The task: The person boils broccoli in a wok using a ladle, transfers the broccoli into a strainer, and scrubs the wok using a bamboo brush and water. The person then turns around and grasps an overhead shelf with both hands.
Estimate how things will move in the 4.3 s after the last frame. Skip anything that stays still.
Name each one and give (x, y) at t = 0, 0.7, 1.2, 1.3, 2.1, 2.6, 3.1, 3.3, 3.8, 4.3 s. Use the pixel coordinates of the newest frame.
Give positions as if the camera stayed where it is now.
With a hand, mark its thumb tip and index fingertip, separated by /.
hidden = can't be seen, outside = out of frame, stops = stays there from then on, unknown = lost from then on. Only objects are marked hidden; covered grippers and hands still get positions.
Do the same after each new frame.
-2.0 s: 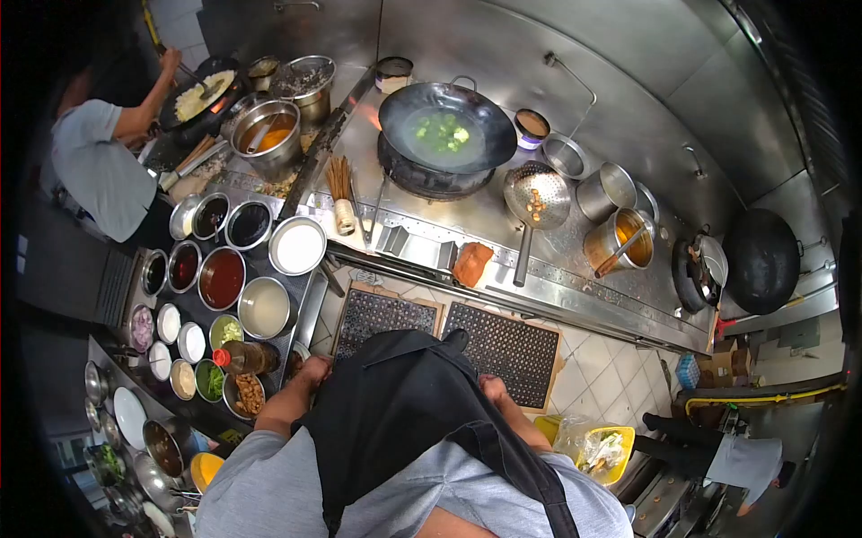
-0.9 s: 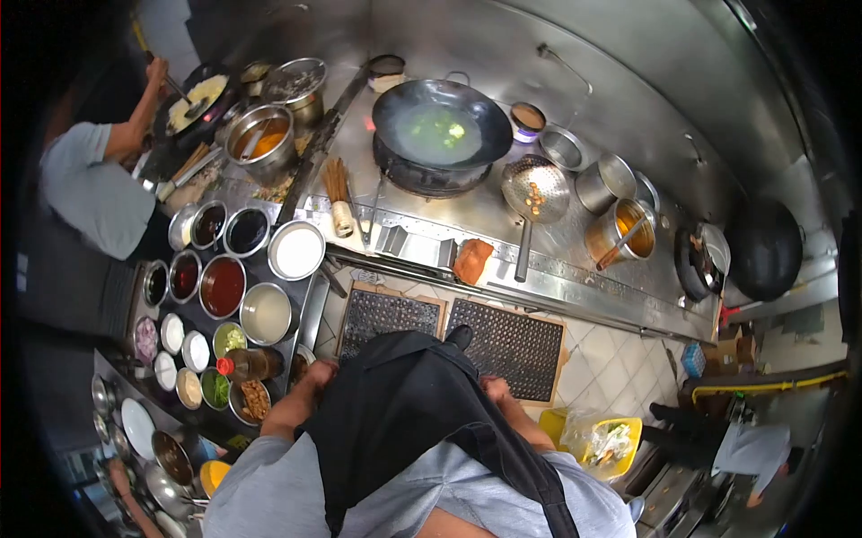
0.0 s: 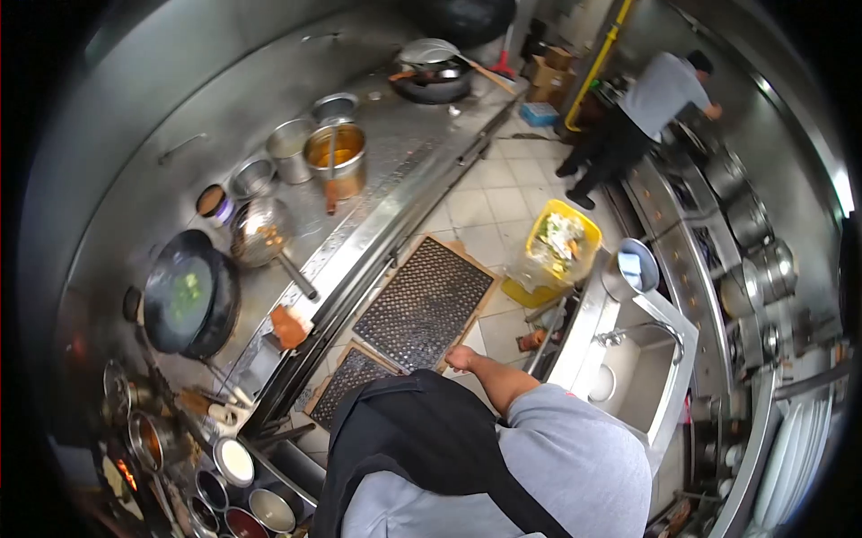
left hand: (344, 446)/(346, 447) (354, 444)/(360, 444) (383, 476)/(381, 473) (386, 481)/(385, 478) (361, 460)/(366, 457) stops
right hand: (447, 359)/(449, 367) (476, 379)/(479, 385) (425, 350)/(426, 352) (423, 352)/(426, 357) (451, 362)/(447, 363) stops

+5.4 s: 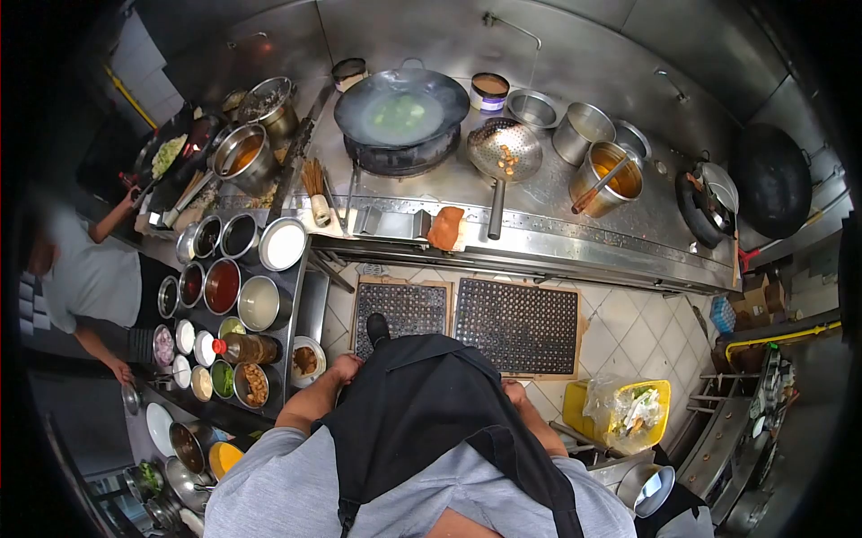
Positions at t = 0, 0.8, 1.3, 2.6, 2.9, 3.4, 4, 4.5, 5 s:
long-handled steel ladle: (610, 175) (610, 175) (617, 175) (337, 141) (352, 132) (357, 137) (347, 145) (357, 147) (362, 156)
left hand: (363, 364)/(366, 366) (348, 357)/(353, 361) (364, 328)/(370, 326) (293, 171)/(303, 151) (340, 155)/(341, 145) (344, 144)/(349, 132) (316, 173)/(323, 153) (335, 170)/(336, 151) (344, 195)/(340, 175)
right hand: (496, 386)/(493, 383) (588, 206)/(578, 208) (596, 201)/(594, 208) (479, 365)/(475, 373) (469, 295)/(468, 298) (479, 344)/(480, 348) (473, 303)/(471, 306) (474, 328)/(473, 329) (467, 339)/(465, 342)

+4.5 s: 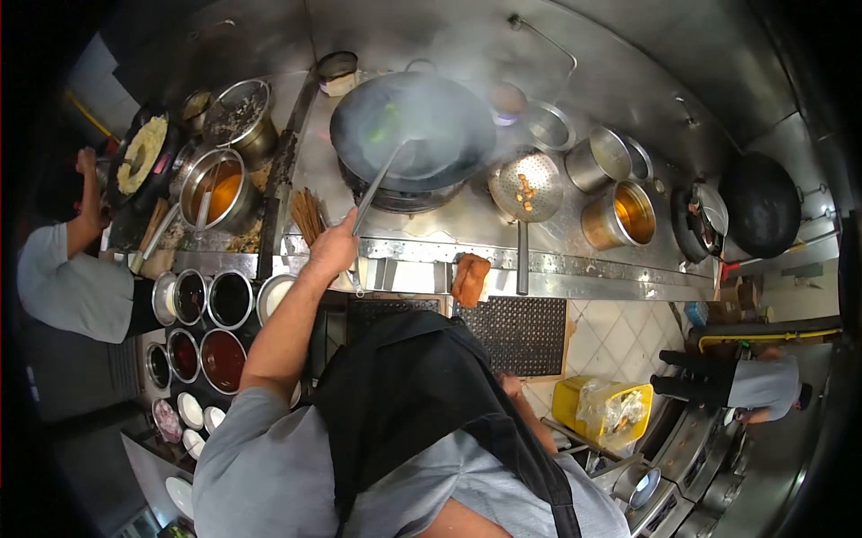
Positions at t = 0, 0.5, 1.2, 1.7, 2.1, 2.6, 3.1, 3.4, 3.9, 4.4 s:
long-handled steel ladle: (370, 192) (375, 199) (357, 193) (364, 196) (363, 210) stops
left hand: (354, 238)/(351, 208) (364, 263)/(355, 235) (357, 249)/(346, 223) (366, 249)/(356, 222) (366, 278)/(352, 249) (367, 279)/(353, 254) (367, 280)/(357, 256) stops

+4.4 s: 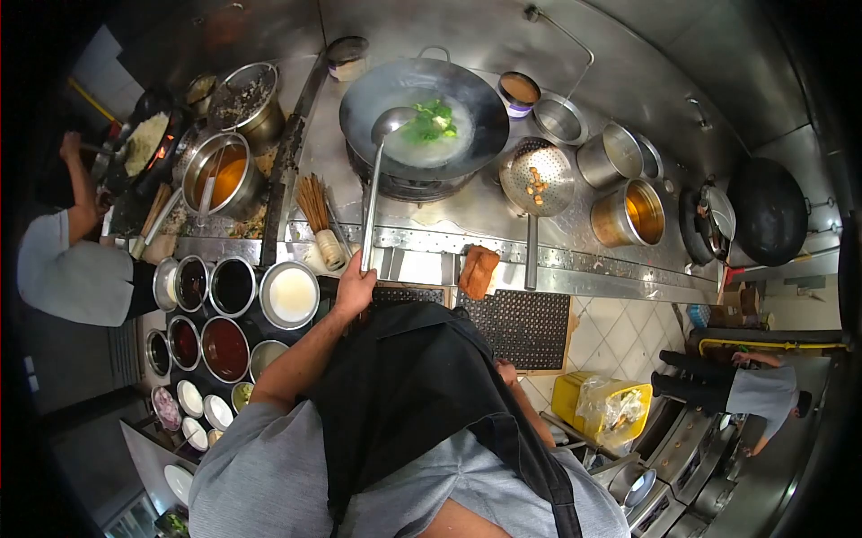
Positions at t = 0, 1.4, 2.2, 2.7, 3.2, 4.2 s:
long-handled steel ladle: (372, 202) (371, 201) (371, 202) (349, 205) (398, 163) (386, 179)
left hand: (374, 272)/(367, 250) (372, 271)/(366, 249) (371, 271)/(364, 249) (325, 257)/(325, 226) (389, 200)/(386, 173) (367, 217)/(367, 188)

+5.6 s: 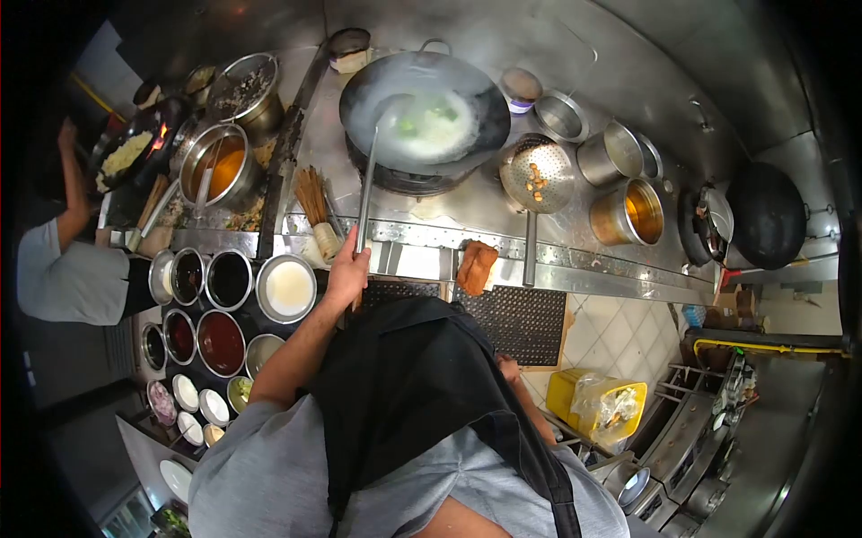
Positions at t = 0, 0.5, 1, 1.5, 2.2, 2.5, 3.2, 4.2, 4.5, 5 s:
long-handled steel ladle: (366, 186) (377, 177) (378, 197) (390, 152) (362, 173) (368, 182) (374, 181) (377, 155) (407, 147) (392, 177)
left hand: (368, 251)/(354, 226) (373, 210)/(368, 201) (355, 251)/(353, 216) (374, 196)/(371, 166) (354, 218)/(348, 191) (368, 247)/(353, 219) (383, 248)/(365, 226) (359, 201)/(356, 172) (394, 185)/(388, 163) (364, 245)/(358, 207)
right hand: (495, 355)/(491, 354) (489, 362)/(488, 361) (490, 365)/(487, 363) (499, 350)/(495, 349) (493, 363)/(487, 360) (507, 334)/(501, 335) (515, 340)/(512, 339) stops

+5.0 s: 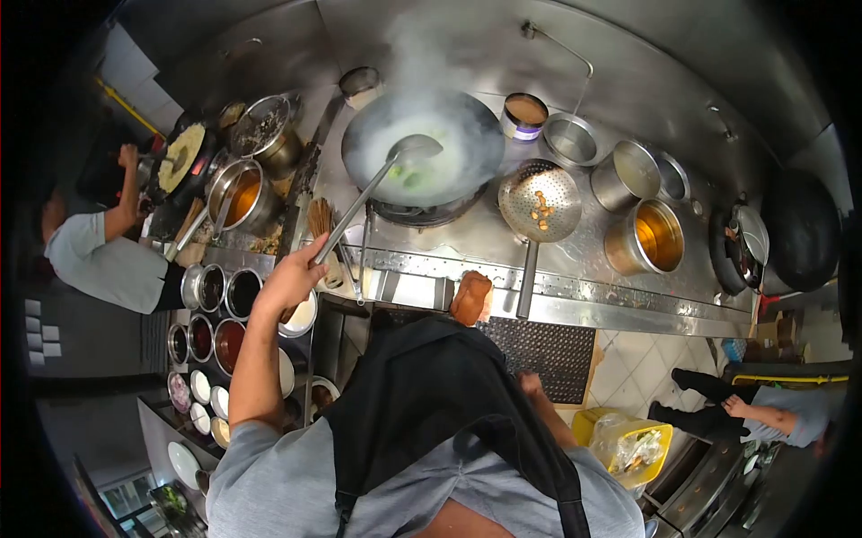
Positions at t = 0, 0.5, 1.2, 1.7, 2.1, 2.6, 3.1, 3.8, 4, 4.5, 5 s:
long-handled steel ladle: (354, 210) (374, 207) (357, 181) (349, 207) (333, 189) (351, 198) (374, 176) (340, 219) (345, 213) (363, 171) (355, 196)
left hand: (327, 270)/(326, 237) (360, 253)/(357, 225) (361, 225)/(347, 203) (338, 252)/(336, 227) (331, 231)/(323, 209) (350, 249)/(343, 228) (360, 212)/(364, 185) (309, 275)/(312, 245) (317, 258)/(321, 228) (358, 218)/(352, 196) (352, 239)/(347, 221)
right hand: (514, 374)/(513, 373) (518, 367)/(516, 367) (525, 375)/(520, 377) (496, 385)/(490, 386) (492, 375)/(490, 376) (492, 379)/(489, 379) (494, 378)/(494, 377) (494, 376)/(492, 376) (494, 372)/(492, 372) (493, 395)/(490, 395) (496, 377)/(494, 377)

